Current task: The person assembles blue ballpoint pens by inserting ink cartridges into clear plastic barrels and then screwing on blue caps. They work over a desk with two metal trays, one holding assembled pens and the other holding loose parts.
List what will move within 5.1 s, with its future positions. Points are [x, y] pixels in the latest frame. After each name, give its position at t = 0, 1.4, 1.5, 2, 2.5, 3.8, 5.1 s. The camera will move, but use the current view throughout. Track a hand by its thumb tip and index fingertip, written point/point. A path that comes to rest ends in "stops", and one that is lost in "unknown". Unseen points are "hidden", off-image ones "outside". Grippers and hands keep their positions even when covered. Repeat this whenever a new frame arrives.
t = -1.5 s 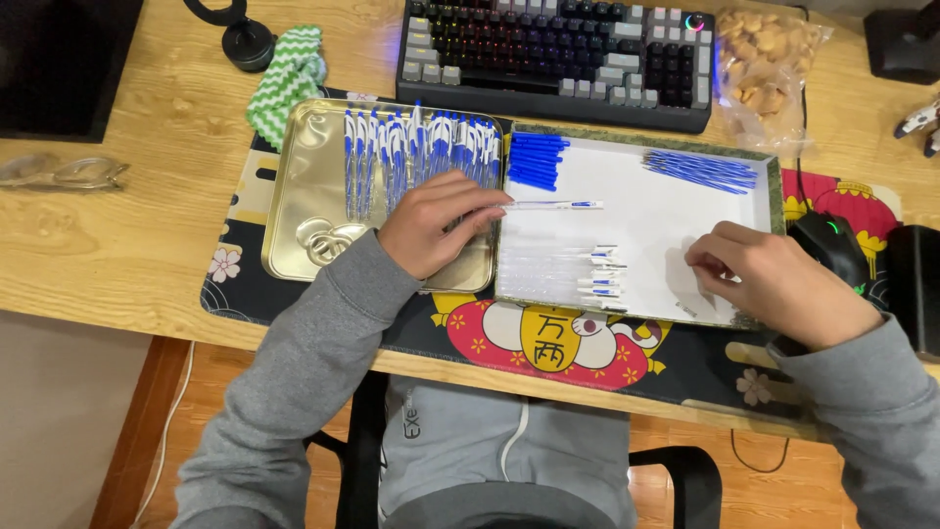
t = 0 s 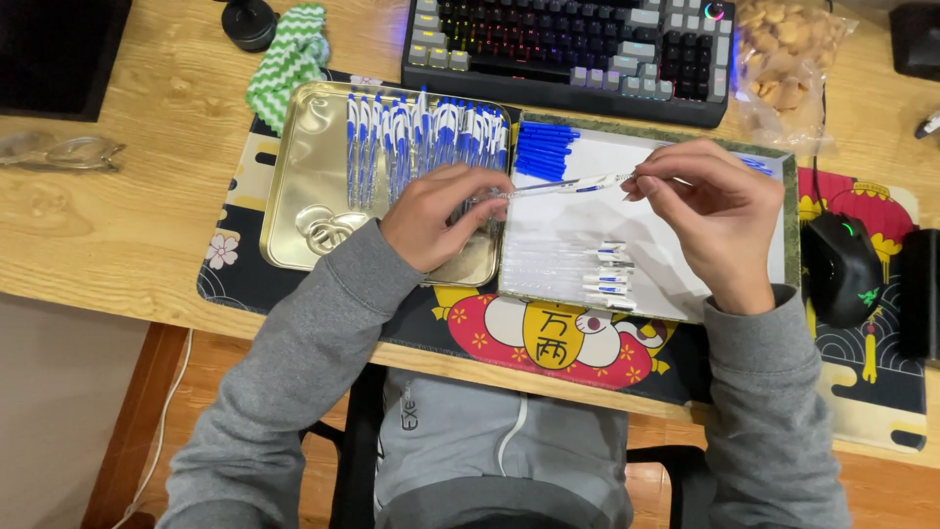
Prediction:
clear pen barrel with white clip: [566, 187] [553, 190] [554, 190] [552, 192] stops
thin blue ink cartridge: hidden hidden hidden hidden [704, 176] [683, 210] [665, 229]
right hand: [635, 179]/[639, 171] [676, 183]/[671, 168] [676, 183]/[673, 167] [678, 186]/[675, 174] [684, 182]/[677, 168] [651, 204]/[639, 193] [645, 225]/[646, 220]

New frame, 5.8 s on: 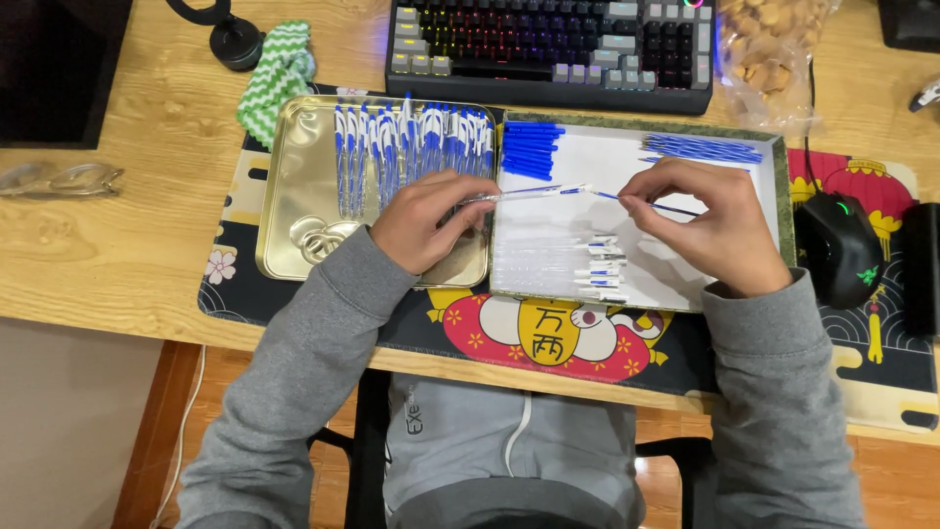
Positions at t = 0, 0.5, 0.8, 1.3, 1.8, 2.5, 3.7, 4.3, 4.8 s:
clear pen barrel with white clip: [533, 193] [535, 194] [535, 194] [537, 207] [536, 213] [532, 214] [529, 196] [527, 197] [530, 180]
thin blue ink cartridge: [646, 204] [649, 203] [652, 203] [642, 216] [626, 220] [524, 214] [520, 199] [519, 200] [521, 185]
left hand: [484, 207]/[498, 191] [484, 207]/[497, 194] [485, 207]/[498, 194] [487, 210]/[505, 198] [490, 213]/[511, 202] [496, 219]/[510, 215] [490, 209]/[507, 204] [491, 212]/[508, 203] [488, 208]/[507, 192]
right hand: [622, 204]/[623, 199] [624, 204]/[625, 199] [627, 200]/[627, 198] [611, 212]/[603, 207] [602, 206]/[601, 214] [566, 231]/[519, 212] [548, 256]/[539, 241] [547, 246]/[538, 236] [558, 217]/[543, 198]

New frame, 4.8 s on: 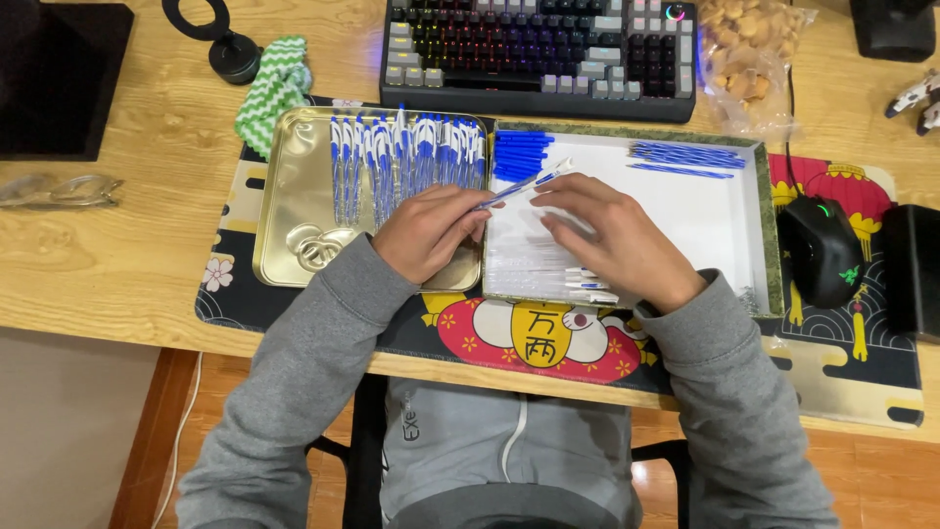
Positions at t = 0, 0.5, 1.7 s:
right hand: [547, 222]/[532, 204] [537, 227]/[528, 201] [609, 205]/[619, 197]

